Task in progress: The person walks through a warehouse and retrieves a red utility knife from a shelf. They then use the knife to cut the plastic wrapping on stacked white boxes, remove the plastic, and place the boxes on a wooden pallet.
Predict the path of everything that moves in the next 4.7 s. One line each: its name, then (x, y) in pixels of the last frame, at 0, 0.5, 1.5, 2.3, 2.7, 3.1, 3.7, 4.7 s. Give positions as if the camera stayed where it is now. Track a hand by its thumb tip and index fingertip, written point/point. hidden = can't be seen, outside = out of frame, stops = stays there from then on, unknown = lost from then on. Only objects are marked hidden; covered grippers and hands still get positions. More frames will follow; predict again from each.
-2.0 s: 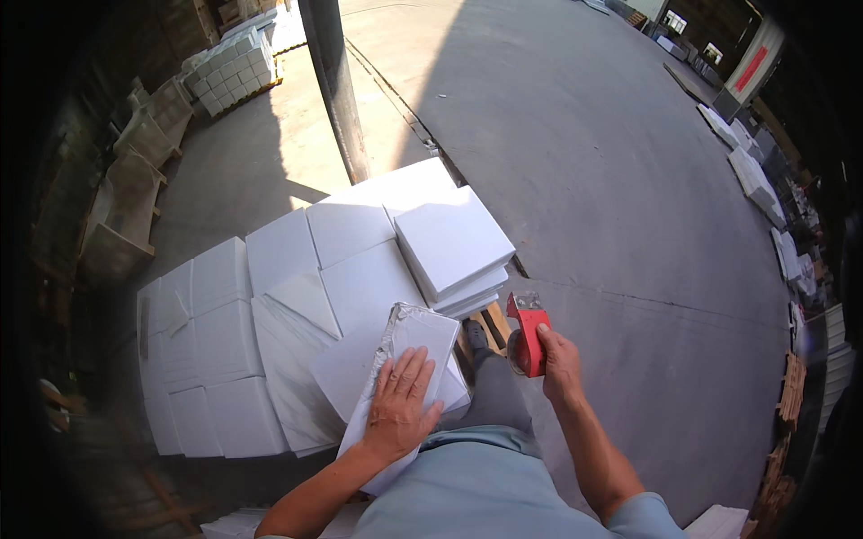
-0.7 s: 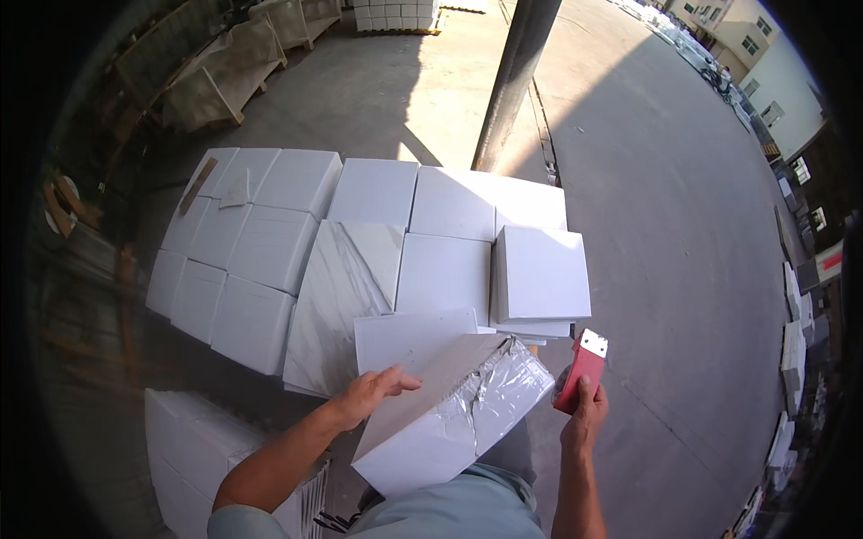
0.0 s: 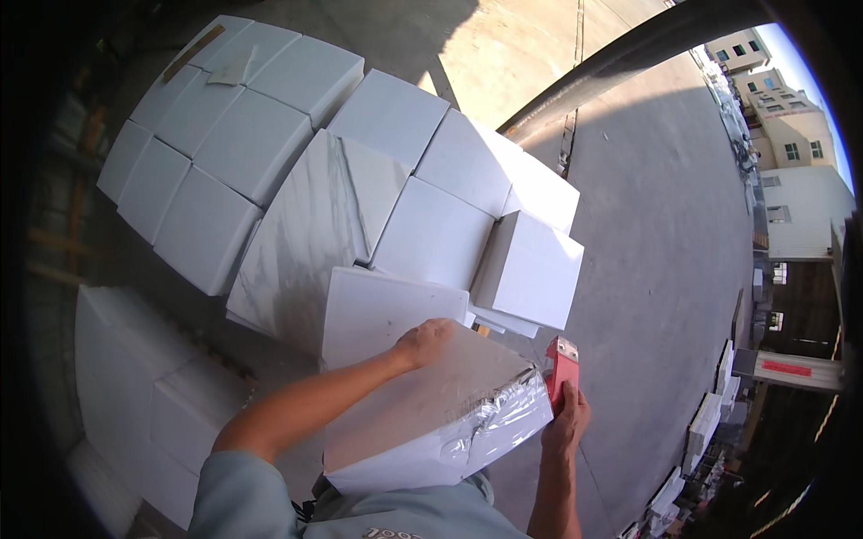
red tape dispenser: (561, 373) (583, 364) (268, 284) (291, 313) stops
white taped cardboard box: (434, 411) (433, 412) (430, 403) (428, 411) (411, 384) (399, 371) (358, 348) (364, 355)
left hand: (455, 331)/(455, 327) (545, 371)/(526, 328) (275, 290)/(269, 290) (315, 428)/(337, 411) (271, 372)/(304, 366) (267, 380)/(293, 358) (246, 357)/(264, 346) (248, 328)/(270, 329)
right hand: (573, 381)/(559, 381) (588, 372)/(584, 369) (560, 385)/(548, 373) (531, 375)/(519, 352) (524, 337)/(509, 317) (490, 279)/(470, 269) (460, 285)/(461, 277) (444, 348)/(446, 342)

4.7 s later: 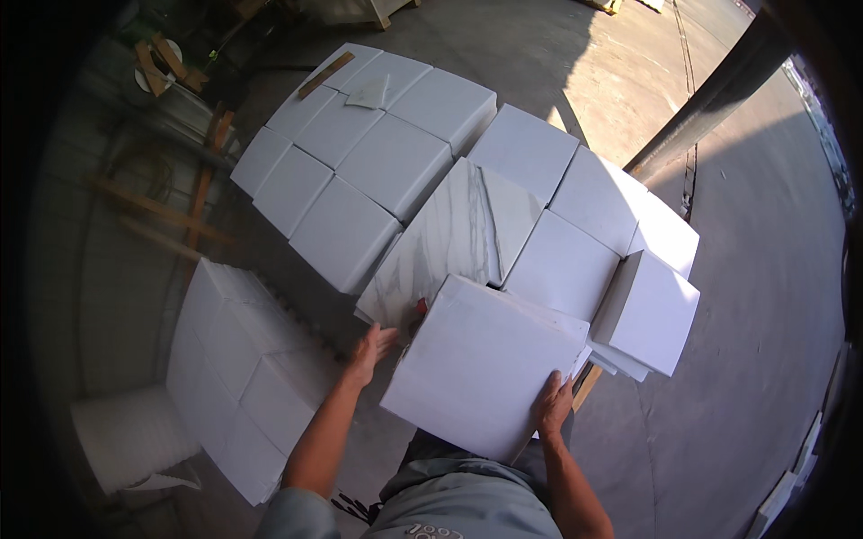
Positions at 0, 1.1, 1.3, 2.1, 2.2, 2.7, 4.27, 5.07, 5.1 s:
white taped cardboard box: (483, 369) (486, 370) (490, 368) (490, 367) (495, 367) (476, 367) (476, 362) (484, 410) (484, 409)
left hand: (377, 325)/(397, 331) (412, 380)/(416, 363) (418, 381)/(417, 362) (428, 365)/(424, 344) (425, 362)/(424, 349) (391, 326)/(410, 336) (401, 309)/(415, 321) (411, 406)/(425, 400) (414, 407)/(426, 401)
right hand: (558, 373)/(561, 369) (584, 371)/(582, 372) (591, 375)/(591, 375) (578, 381)/(578, 385) (573, 381)/(574, 386) (586, 374)/(563, 368) (577, 334)/(569, 332) (563, 330)/(547, 332) (563, 331)/(547, 332)

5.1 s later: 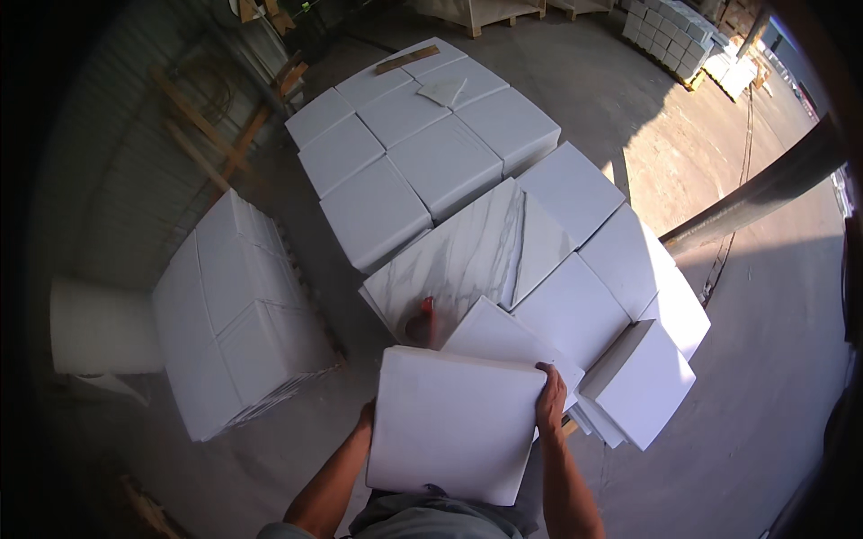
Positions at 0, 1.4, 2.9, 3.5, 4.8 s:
white taped cardboard box: (454, 422) (473, 430) (487, 519) (508, 503) (526, 431)
left hand: (386, 398)/(400, 396) (407, 449)/(411, 443) (424, 488)/(425, 489) (448, 488)/(450, 488) (484, 423)/(485, 427)
right hand: (556, 369)/(540, 366) (537, 393)/(542, 376) (561, 532)/(548, 525) (573, 496)/(560, 493) (577, 428)/(568, 426)

